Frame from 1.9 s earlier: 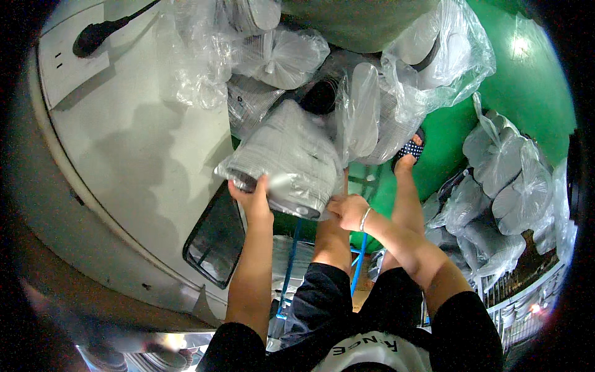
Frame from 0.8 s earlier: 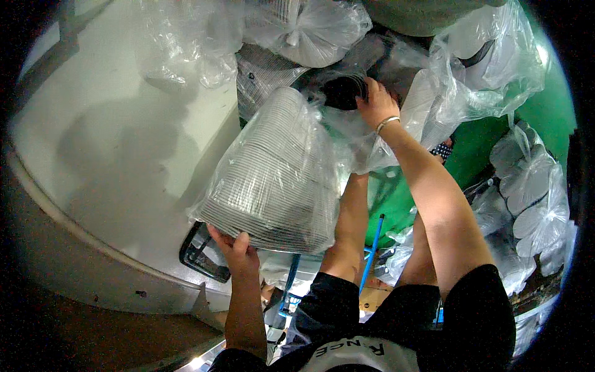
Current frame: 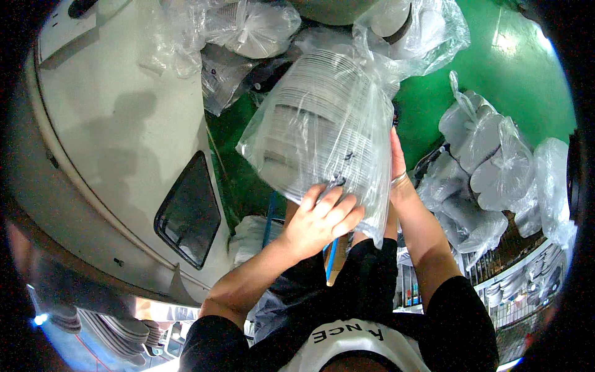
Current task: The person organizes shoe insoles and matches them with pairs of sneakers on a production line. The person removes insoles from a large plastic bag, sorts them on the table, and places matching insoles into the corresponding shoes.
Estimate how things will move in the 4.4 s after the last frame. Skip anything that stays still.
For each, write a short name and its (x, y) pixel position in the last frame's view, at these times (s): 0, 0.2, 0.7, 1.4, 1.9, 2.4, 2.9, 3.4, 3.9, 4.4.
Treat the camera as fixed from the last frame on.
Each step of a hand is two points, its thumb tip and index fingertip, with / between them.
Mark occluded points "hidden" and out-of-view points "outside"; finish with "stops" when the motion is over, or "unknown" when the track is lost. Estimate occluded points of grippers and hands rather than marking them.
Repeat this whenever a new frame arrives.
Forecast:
tied clear bag of stacked insoles: (321, 130) (337, 133) (332, 132) (339, 134) (429, 242) (401, 310) (392, 298) (410, 258) (410, 258) hidden
open clear plastic bag of insoles: hidden hidden hidden hidden (314, 106) (314, 106) (314, 106) (314, 106) (314, 106) (303, 114)
stack of black insoles: (271, 74) (271, 74) (271, 74) (271, 74) (271, 74) (271, 74) (271, 74) (271, 74) (271, 74) (274, 99)
left hand: (342, 225)/(358, 210) (348, 215)/(363, 204) (354, 212)/(371, 204) (333, 208)/(342, 196) (308, 224)/(303, 205) (287, 234)/(285, 223) (306, 247)/(307, 237) (296, 238)/(291, 229) (284, 172)/(276, 167) (274, 109)/(262, 90)
right hand: (393, 128)/(365, 126) (396, 140)/(378, 135) (381, 146)/(378, 147) (388, 162)/(382, 158) (412, 241)/(400, 240) (363, 295)/(363, 292) (364, 295)/(362, 292) (367, 270)/(363, 266) (344, 182)/(348, 174) (330, 129)/(330, 126)

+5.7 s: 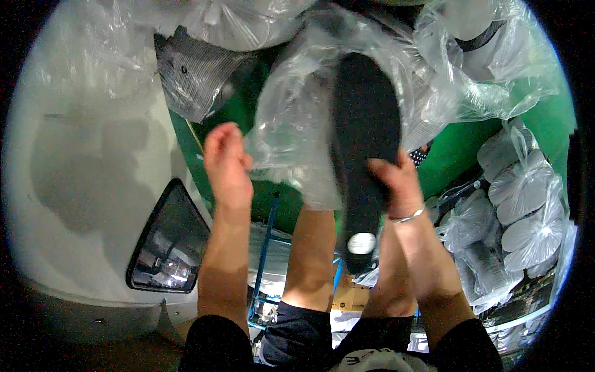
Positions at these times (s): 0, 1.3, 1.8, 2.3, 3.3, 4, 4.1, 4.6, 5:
open clear plastic bag of insoles: (321, 107) (330, 110) (337, 97) (342, 92) (313, 167) stops
stack of black insoles: (365, 158) (467, 184) (432, 186) (427, 198) (450, 285) hidden hidden hidden hidden
thick stack of black insoles: hidden (306, 117) (332, 115) (334, 108) (370, 371) hidden hidden hidden hidden
left hand: (229, 132)/(228, 123) (325, 142)/(311, 130) (358, 137)/(316, 117) (359, 133)/(313, 108) (338, 365)/(323, 367) unknown
right hand: (367, 167)/(370, 140) (449, 189)/(424, 174) (439, 203)/(418, 179) (437, 202)/(416, 176) (448, 296)/(442, 276) unknown

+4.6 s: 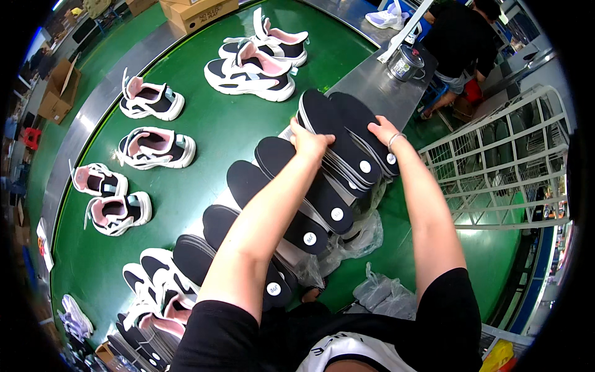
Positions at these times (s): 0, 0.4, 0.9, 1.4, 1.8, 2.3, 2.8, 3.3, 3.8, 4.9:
stack of black insoles: (364, 130) (354, 120) stops
black and white sneaker, pink lining: (144, 298) (144, 298) (144, 298) (144, 298) (149, 294) (134, 288) (105, 283) (120, 228) (134, 230) (128, 244)
black and white sneaker, pink lining: (172, 284) (172, 284) (172, 284) (172, 284) (172, 285) (153, 288) (115, 265) (133, 206) stops
black and white sneaker, pink lining: (118, 214) (118, 214) (118, 214) (118, 214) (118, 214) (116, 219) (145, 177) (161, 151) stops
black and white sneaker, pink lining: (99, 180) (99, 180) (99, 180) (99, 180) (99, 180) (92, 185) (168, 132) (199, 108) stops
black insole with white sticker: (218, 272) (218, 272) (218, 272) (218, 272) (218, 272) (218, 272) (218, 272) (218, 272) (219, 258) (124, 248)
left hand: (333, 136)/(292, 117) (320, 116)/(294, 99) (295, 97)/(273, 86) (145, 350)/(138, 343) (186, 307)/(148, 293) (138, 311)/(117, 291) (107, 291)/(91, 285) (129, 223)/(107, 210) (128, 241)/(117, 239) (99, 233)/(111, 235)
right hand: (369, 125)/(375, 114) (354, 136)/(369, 106) (377, 130)/(383, 104) (269, 284)/(262, 271) (205, 311)/(192, 292) (121, 202)/(104, 188) (152, 153)/(151, 145) (189, 227)/(192, 208) (227, 276)/(229, 259) (137, 257)/(134, 248)

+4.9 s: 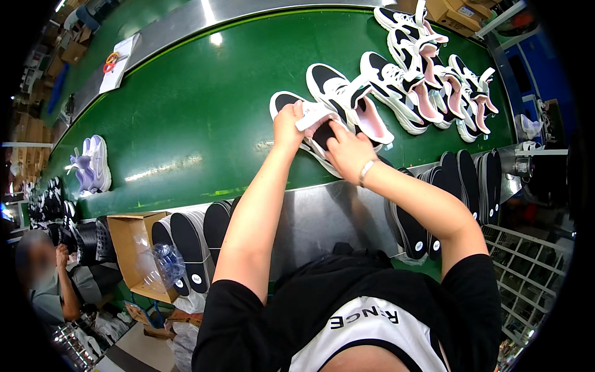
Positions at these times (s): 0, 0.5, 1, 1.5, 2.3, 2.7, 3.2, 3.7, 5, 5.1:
black and white sneaker, pink lining: (307, 132) (311, 133) (309, 135) (311, 136) (303, 138) (289, 129) stops
clear cut plastic bottle: (164, 265) (164, 265) (164, 265) (164, 265) (164, 265) (164, 265) (180, 264) (383, 225) (418, 219) (418, 219)
black insole with white sticker: (324, 137) (326, 135) (323, 135) (330, 142) (314, 141) (301, 137) stops
black insole with white sticker: (439, 218) (439, 218) (439, 218) (439, 218) (439, 218) (439, 218) (439, 218) (457, 203) (440, 173) (430, 168)
left hand: (300, 99)/(302, 112) (301, 101)/(305, 115) (299, 104)/(303, 119) (297, 107)/(300, 120) (292, 100)/(300, 106) (335, 193)/(331, 180) (189, 271)/(177, 268) (366, 247)/(375, 243) (376, 124)/(346, 101) (360, 103)/(332, 78)
right hand: (336, 156)/(336, 144) (334, 152)/(334, 151) (332, 158)/(331, 153) (357, 175)/(354, 170) (341, 127)/(337, 131) (352, 185)/(346, 187) (450, 195)/(452, 189) (450, 215)/(465, 202) (436, 177)/(430, 174) (427, 166)/(422, 170)

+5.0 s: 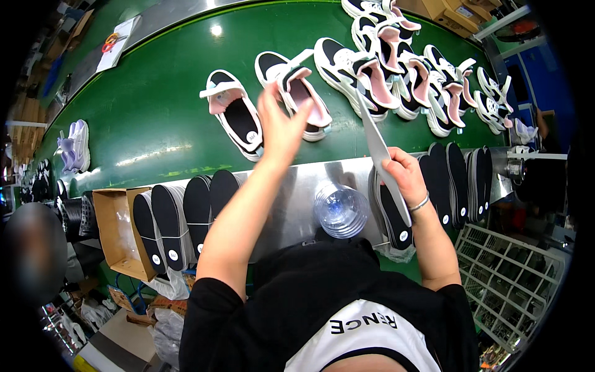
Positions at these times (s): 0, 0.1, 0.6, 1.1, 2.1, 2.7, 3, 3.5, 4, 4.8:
black and white sneaker, pink lining: (293, 95) (290, 95) (305, 117) (306, 117) (308, 116) (311, 118) (311, 114) (273, 92) stops
black and white sneaker, pink lining: (353, 79) (353, 79) (353, 79) (353, 79) (353, 79) (353, 79) (353, 79) (345, 76) (352, 103) (347, 109)
black insole with white sticker: (383, 158) (371, 152) (320, 116) (322, 117) (327, 124) (326, 128) (323, 117) (280, 95) stops
black insole with white sticker: (395, 214) (395, 214) (395, 214) (395, 214) (395, 214) (395, 214) (395, 214) (395, 214) (415, 187) (373, 118)
left hand: (310, 106)/(278, 84) (298, 87)/(270, 64) (302, 95)/(295, 98) (303, 96)/(297, 100) (300, 94)/(297, 102) (291, 87)/(301, 98) (286, 77)/(286, 89) (369, 109)/(368, 95) (360, 103)/(348, 92) (360, 86)/(348, 90)
right hand: (381, 162)/(376, 160) (369, 151)/(366, 156) (329, 133)/(330, 126) (335, 137)/(334, 136) (347, 156)/(344, 151) (312, 104)/(306, 98) (348, 120)/(347, 119) (394, 201)/(396, 196) (411, 204)/(423, 194) (386, 132)/(385, 127)

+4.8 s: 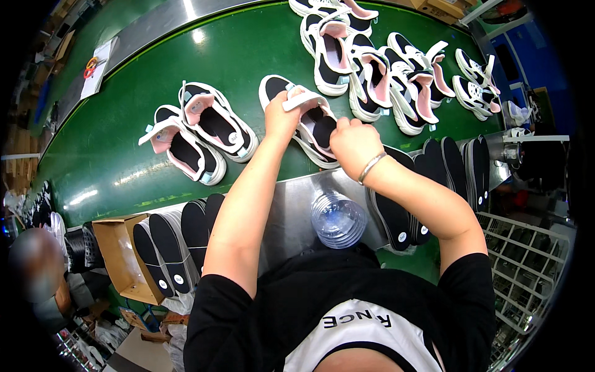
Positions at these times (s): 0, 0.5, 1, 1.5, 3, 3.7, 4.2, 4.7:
black and white sneaker, pink lining: (302, 121) (303, 121) (302, 122) (301, 121) (256, 109) stops
black and white sneaker, pink lining: (368, 79) (368, 79) (368, 79) (368, 79) (368, 79) (346, 61) (358, 65) (384, 89)
black and white sneaker, pink lining: (328, 54) (328, 54) (328, 54) (328, 54) (329, 57) (307, 89) (309, 89) (346, 104)
black and white sneaker, pink lining: (332, 9) (332, 9) (332, 9) (332, 9) (332, 9) (332, 9) (365, 28) (405, 70)
black and white sneaker, pink lining: (409, 97) (409, 97) (409, 97) (409, 97) (414, 78) (427, 72) stops
black and white sneaker, pink lining: (420, 63) (420, 63) (420, 63) (420, 63) (441, 72) (445, 75) stops
black insole with white sticker: (324, 131) (327, 132) (316, 123) (315, 122) (269, 117) stops
left hand: (309, 97)/(299, 102) (308, 104)/(302, 102) (307, 128)/(294, 103) (305, 129)/(293, 105) (336, 99)/(335, 87) (332, 139)/(328, 123) (328, 135)/(325, 118) (369, 133)/(360, 115)
right hand: (341, 144)/(341, 138) (344, 160)/(346, 140) (310, 140)/(318, 142) (304, 138)/(309, 131) (438, 88)/(443, 91) (362, 57)/(358, 53) (376, 61)/(377, 57) (442, 165)/(449, 160)

